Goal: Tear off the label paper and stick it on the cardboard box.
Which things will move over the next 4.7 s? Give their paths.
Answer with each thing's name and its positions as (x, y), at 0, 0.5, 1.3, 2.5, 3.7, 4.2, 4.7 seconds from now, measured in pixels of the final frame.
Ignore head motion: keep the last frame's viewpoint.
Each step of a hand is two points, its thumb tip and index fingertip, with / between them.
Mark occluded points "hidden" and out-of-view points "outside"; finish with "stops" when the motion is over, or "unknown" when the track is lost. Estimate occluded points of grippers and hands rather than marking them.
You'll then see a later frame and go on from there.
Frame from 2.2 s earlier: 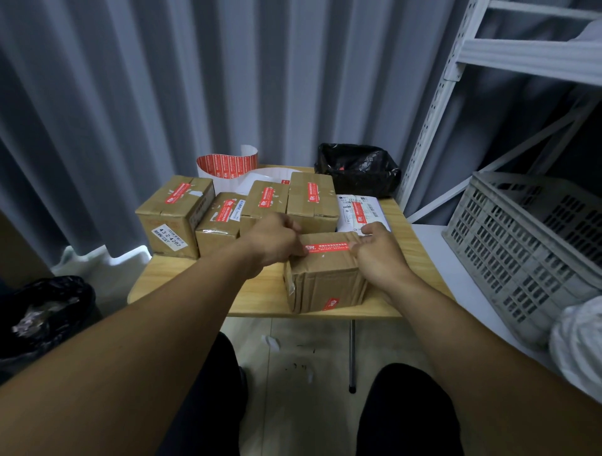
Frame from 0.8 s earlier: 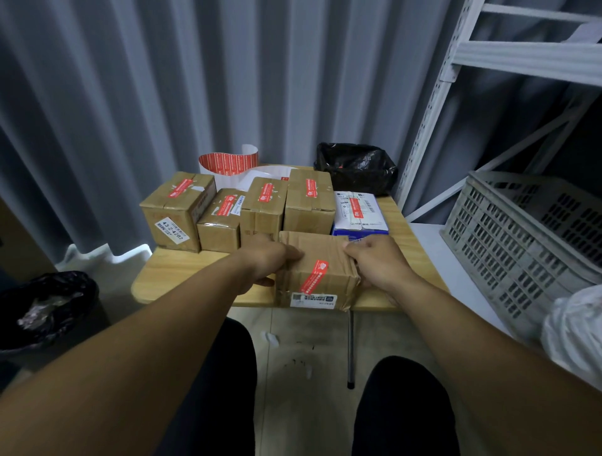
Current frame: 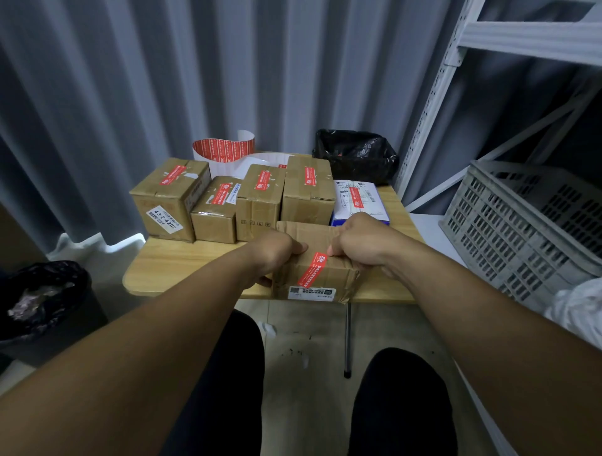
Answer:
brown cardboard box with white shipping label: (315, 262) (315, 262) (313, 262) (314, 262) (322, 246) stops
red label sticker: (313, 269) (313, 269) (312, 268) (314, 266) (317, 221) (316, 217) (316, 216)
left hand: (305, 244)/(294, 245) (304, 243)/(293, 247) (304, 243)/(294, 250) (306, 238)/(288, 243) (300, 277)/(297, 204) (301, 277)/(292, 201) (297, 277)/(286, 201)
right hand: (328, 250)/(332, 250) (324, 252)/(334, 250) (323, 248)/(332, 259) (319, 248)/(325, 252) (326, 194)/(330, 200) (326, 192)/(328, 200) (325, 191)/(326, 198)

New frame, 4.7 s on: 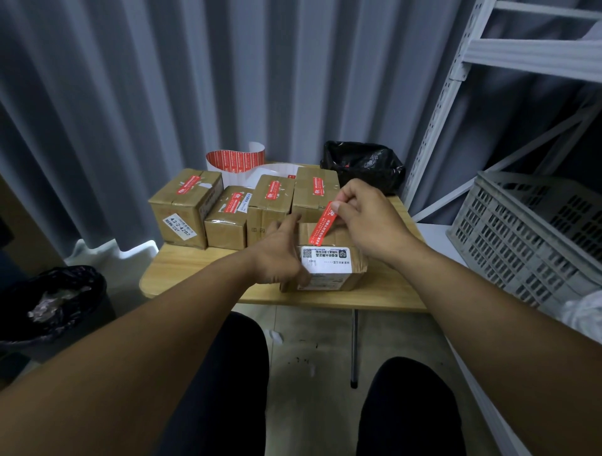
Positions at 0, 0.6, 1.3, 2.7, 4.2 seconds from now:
red label sticker: (324, 225) (324, 223) (336, 208) (325, 233) (324, 239)
left hand: (305, 283)/(295, 211) (309, 284)/(303, 218) (323, 264)/(309, 212) (311, 225)/(302, 228) (309, 230)/(305, 235)
right hand: (332, 201)/(334, 207) (333, 198)/(335, 205) (349, 192)/(348, 196) (341, 227)/(348, 234) (341, 230)/(353, 235)

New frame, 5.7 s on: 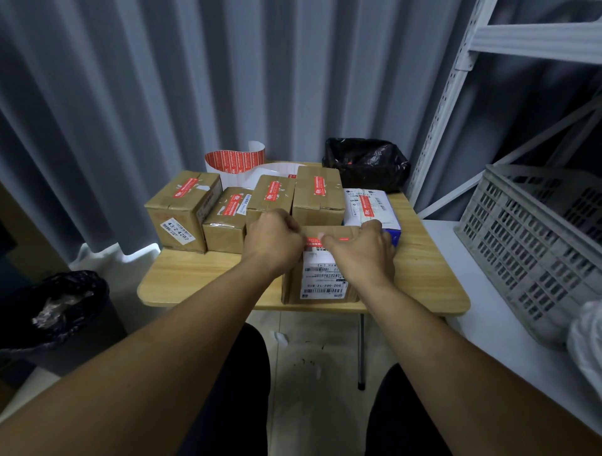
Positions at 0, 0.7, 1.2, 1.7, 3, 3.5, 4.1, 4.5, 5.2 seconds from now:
brown cardboard box with white shipping label: (322, 266) (319, 267) (317, 267) (323, 266) (331, 268) (393, 270) (449, 226) (437, 203) (418, 216)
red label sticker: (318, 243) (324, 238) (326, 238) (326, 243) (332, 244) (397, 238) (447, 204) (441, 187) (421, 198)
left hand: (300, 230)/(300, 229) (287, 245)/(293, 242) (286, 248)/(294, 244) (309, 237)/(295, 232) (298, 231)/(300, 234) (370, 247)/(371, 254) (430, 227)/(430, 232) (420, 208)/(422, 211) (384, 210)/(381, 214)
right hand: (322, 231)/(364, 226) (300, 232)/(354, 220) (302, 233)/(358, 220) (345, 234)/(352, 242) (357, 234)/(360, 245) (418, 215)/(440, 217) (453, 204)/(453, 213) (442, 193)/(438, 199) (423, 201)/(422, 207)

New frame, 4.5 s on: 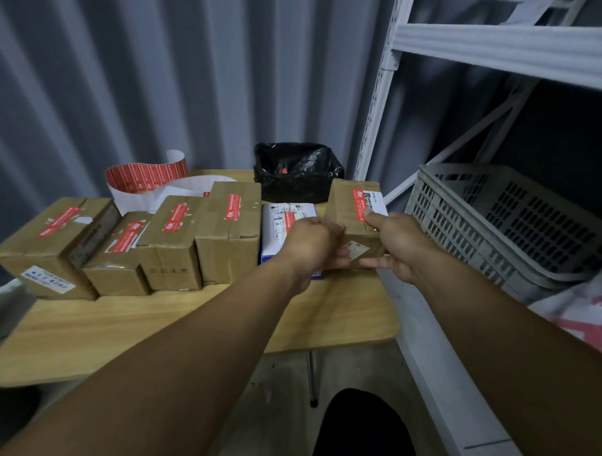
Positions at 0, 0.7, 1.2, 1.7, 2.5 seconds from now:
brown cardboard box with white shipping label: (356, 223) (344, 233) (345, 233) (344, 233) (347, 243)
red label sticker: (360, 204) (347, 212) stops
left hand: (338, 230)/(341, 233) (305, 230)/(303, 234) (306, 229)/(305, 232) (306, 224)/(307, 225) (351, 219)/(344, 193)
right hand: (362, 210)/(361, 215) (349, 216)/(349, 221) (352, 215)/(351, 223) (348, 212)/(349, 222) (349, 217)/(347, 219)

